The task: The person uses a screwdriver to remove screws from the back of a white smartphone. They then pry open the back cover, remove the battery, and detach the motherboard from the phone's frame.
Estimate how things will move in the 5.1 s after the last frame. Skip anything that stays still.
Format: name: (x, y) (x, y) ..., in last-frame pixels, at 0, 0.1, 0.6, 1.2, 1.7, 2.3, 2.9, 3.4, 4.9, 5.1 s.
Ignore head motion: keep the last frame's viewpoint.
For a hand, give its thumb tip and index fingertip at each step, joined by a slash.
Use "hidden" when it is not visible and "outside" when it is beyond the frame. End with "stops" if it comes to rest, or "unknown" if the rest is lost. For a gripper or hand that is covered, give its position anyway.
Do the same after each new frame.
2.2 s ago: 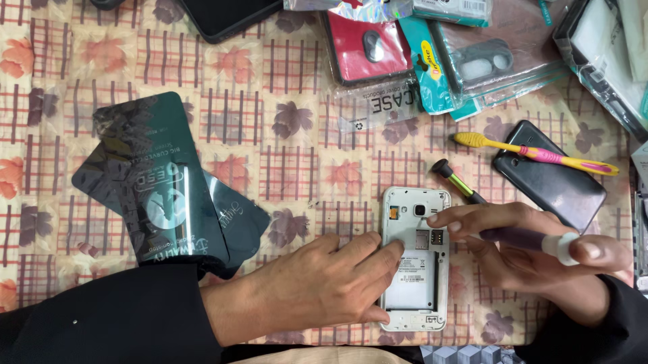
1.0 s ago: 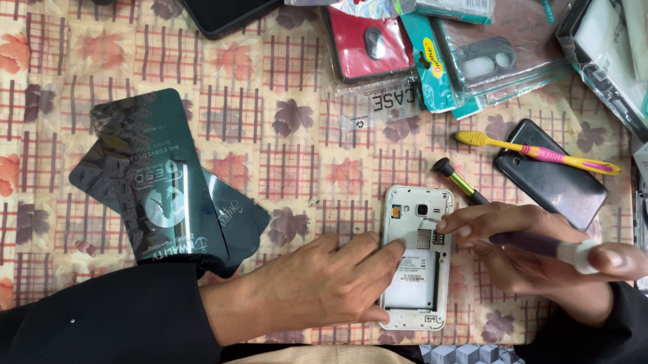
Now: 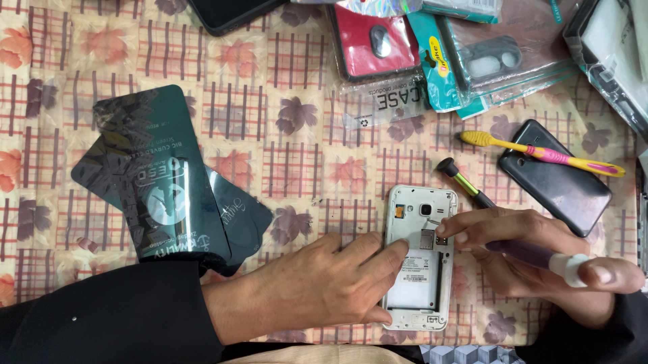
purple and white screwdriver: (521, 252) (521, 253) (516, 267) (573, 231) (506, 200) (557, 252) (515, 230) (500, 225) (514, 224) (506, 229)
left hand: (381, 327)/(375, 261) (380, 327)/(375, 261) (381, 324)/(374, 259) (387, 319)/(381, 257) (404, 263)/(408, 184) (405, 249)/(409, 180) stops
right hand: (542, 267)/(477, 243) (591, 274)/(474, 244) (580, 305)/(469, 249) (509, 231)/(647, 238) (503, 208)/(520, 176) (520, 265)/(639, 253) (493, 249)/(504, 216) (472, 228)/(543, 219) (489, 232)/(511, 214) (492, 240)/(516, 235)

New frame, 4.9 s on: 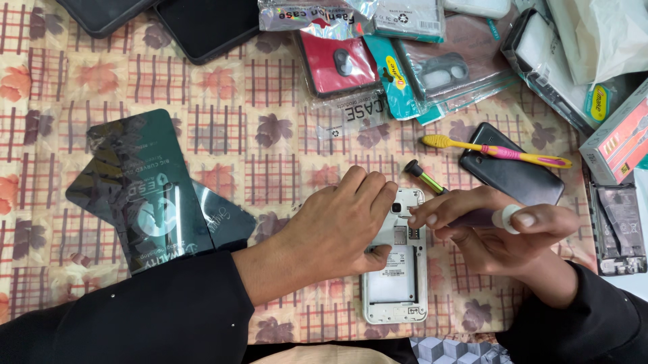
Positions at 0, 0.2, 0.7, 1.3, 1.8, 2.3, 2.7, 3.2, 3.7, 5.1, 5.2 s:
purple and white screwdriver: (474, 217) (467, 222) (452, 277) (476, 225) (487, 233) (514, 262) (553, 287) outside (460, 313) (481, 244) (480, 242)
left hand: (383, 255)/(381, 189) (383, 256)/(381, 190) (382, 258)/(381, 192) (384, 256)/(381, 186) (385, 256)/(380, 189) (403, 248)/(394, 234) (292, 199)/(322, 192) (332, 274)/(346, 256) (383, 338)/(379, 311) (411, 331)/(368, 314) (410, 332)/(371, 314)
right hand: (456, 229)/(467, 207) (459, 235)/(475, 225) (476, 302)/(427, 256) (467, 242)/(448, 227) (525, 243)/(462, 245) (464, 282)/(471, 264) (495, 292)/(502, 269) outside/(554, 357) (449, 309)/(431, 280) (461, 241)/(451, 239) (452, 235)/(447, 236)

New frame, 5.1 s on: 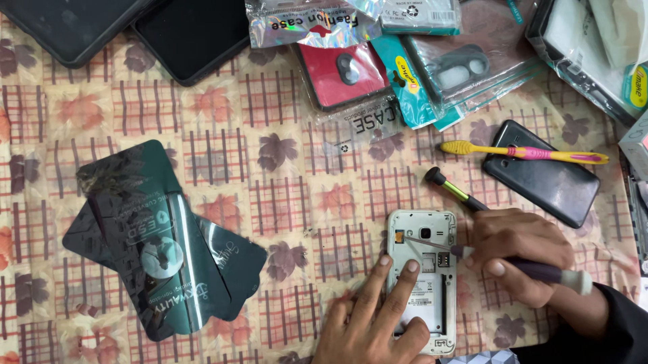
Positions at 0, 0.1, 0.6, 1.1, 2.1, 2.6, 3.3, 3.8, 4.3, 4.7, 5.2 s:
purple and white screwdriver: (516, 266) (515, 265) (505, 200) (489, 242) (493, 198) (483, 212) (464, 208) (460, 215) (457, 215) (460, 206) (456, 204)
white smartphone frame: (421, 282) (421, 282) (421, 282) (421, 282) (447, 278) (462, 291) (450, 294) (451, 300) (450, 300) (455, 297) (449, 298)
left hand: (442, 352)/(395, 333) (441, 353)/(399, 333) (439, 357)/(401, 332) (439, 352)/(397, 332) (401, 318)/(380, 262) (409, 325)/(388, 260) (410, 297)/(393, 245) (400, 263)/(394, 244) (404, 262)/(391, 242) (406, 264)/(394, 240) (400, 261)/(387, 242)
right hand: (494, 263)/(482, 260) (483, 257)/(477, 257) (466, 204)/(461, 216) (448, 254)/(456, 232) (451, 229)/(485, 204) (472, 228)/(469, 217) (459, 221)/(454, 211) (455, 227)/(451, 217) (453, 232)/(449, 221) (453, 216)/(451, 211) (447, 218)/(449, 212)

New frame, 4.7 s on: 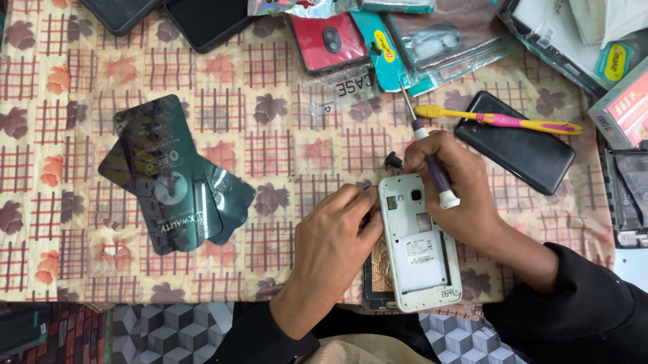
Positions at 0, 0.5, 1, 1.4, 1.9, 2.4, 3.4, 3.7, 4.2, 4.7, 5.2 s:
purple and white screwdriver: (430, 159) (426, 157) (423, 162) (504, 127) (471, 138) (484, 123) (455, 128) (462, 123) (487, 139) (593, 158) (559, 239)
white smartphone frame: (419, 243) (413, 243) (414, 242) (461, 233) (414, 248) (387, 240) (344, 244) (339, 240) (356, 251) (358, 257) (378, 268)
black and green screwdriver: (396, 162) (396, 162) (396, 162) (396, 162) (396, 162) (467, 125) (448, 125) (443, 124) (482, 161) stops
left hand: (380, 215)/(371, 194) (376, 215)/(367, 199) (374, 214)/(365, 195) (377, 210)/(361, 187) (403, 255)/(404, 248) (372, 245)/(380, 232) (348, 220)/(379, 236) (324, 211)/(413, 205) (316, 214)/(434, 235) (316, 228)/(412, 226) (348, 248)/(411, 251)
right hand: (426, 171)/(419, 161) (420, 173)/(416, 161) (428, 184)/(411, 163) (475, 132)/(481, 131) (434, 141)/(449, 127) (464, 136)/(470, 120) (445, 142)/(436, 120) (452, 140)/(439, 106) (468, 127)/(463, 109) (572, 174)/(561, 149) (612, 266)/(609, 238)

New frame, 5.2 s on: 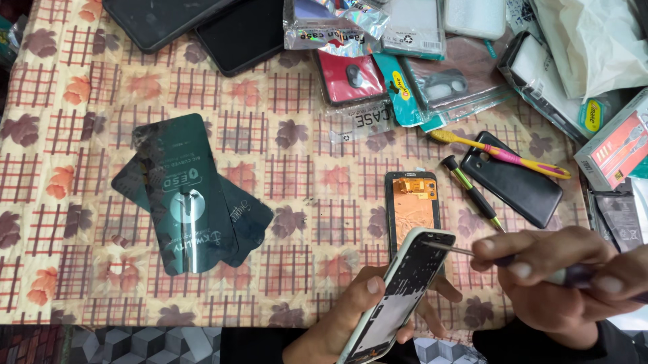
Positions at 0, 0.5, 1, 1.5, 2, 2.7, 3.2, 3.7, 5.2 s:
purple and white screwdriver: (567, 273) (575, 238) (512, 174) (618, 292) (550, 316) (528, 334) (531, 338) outside (542, 345)
white smartphone frame: (397, 298) (399, 297) (401, 296) (392, 241) (385, 247) (385, 245) (383, 241) (384, 244) (402, 256)
left hand: (371, 277)/(423, 283) (383, 280)/(431, 297) (390, 280)/(436, 257) (387, 244)/(392, 215) (387, 252)/(396, 212) (392, 244)/(401, 211) (379, 233)/(401, 208) (373, 231)/(405, 210) (372, 232)/(427, 234)
right hand: (613, 298)/(611, 273) (559, 257)/(577, 227) (534, 200)/(485, 169) (559, 305)/(619, 275) (501, 306)/outside (469, 332)/(600, 361) (482, 336)/outside outside/(472, 362) (482, 321)/outside

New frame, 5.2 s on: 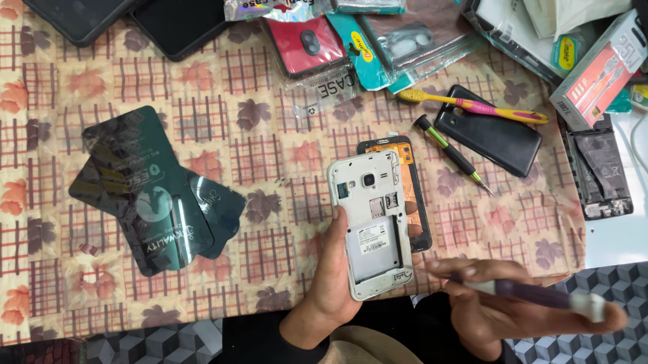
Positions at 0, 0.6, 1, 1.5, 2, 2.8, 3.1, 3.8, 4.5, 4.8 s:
purple and white screwdriver: (516, 291) (501, 229) (488, 232) (487, 228) (473, 212) (465, 250) (476, 205) (495, 245) (450, 296) (438, 272)
white smartphone frame: (371, 225) (375, 232) (377, 235) (378, 238) (375, 240) (377, 242) (377, 243) (379, 241) (373, 242) (373, 239)
left hand: (336, 206)/(395, 198) (336, 213)/(397, 206) (338, 218)/(399, 211) (338, 221)/(399, 214) (338, 218)/(393, 210) (343, 221)/(390, 220) (341, 223)/(396, 220) (341, 219)/(393, 214) (327, 214)/(395, 204) (328, 212)/(394, 205)
right hand: (459, 276)/(598, 312) (600, 252)/(481, 229) (574, 254)/(457, 213) (452, 251)/(457, 219) (423, 211)/(482, 194) (510, 276)/(410, 238) (525, 257)/(440, 194) (470, 251)/(450, 233) (433, 305)/(415, 258) (508, 301)/(404, 246)

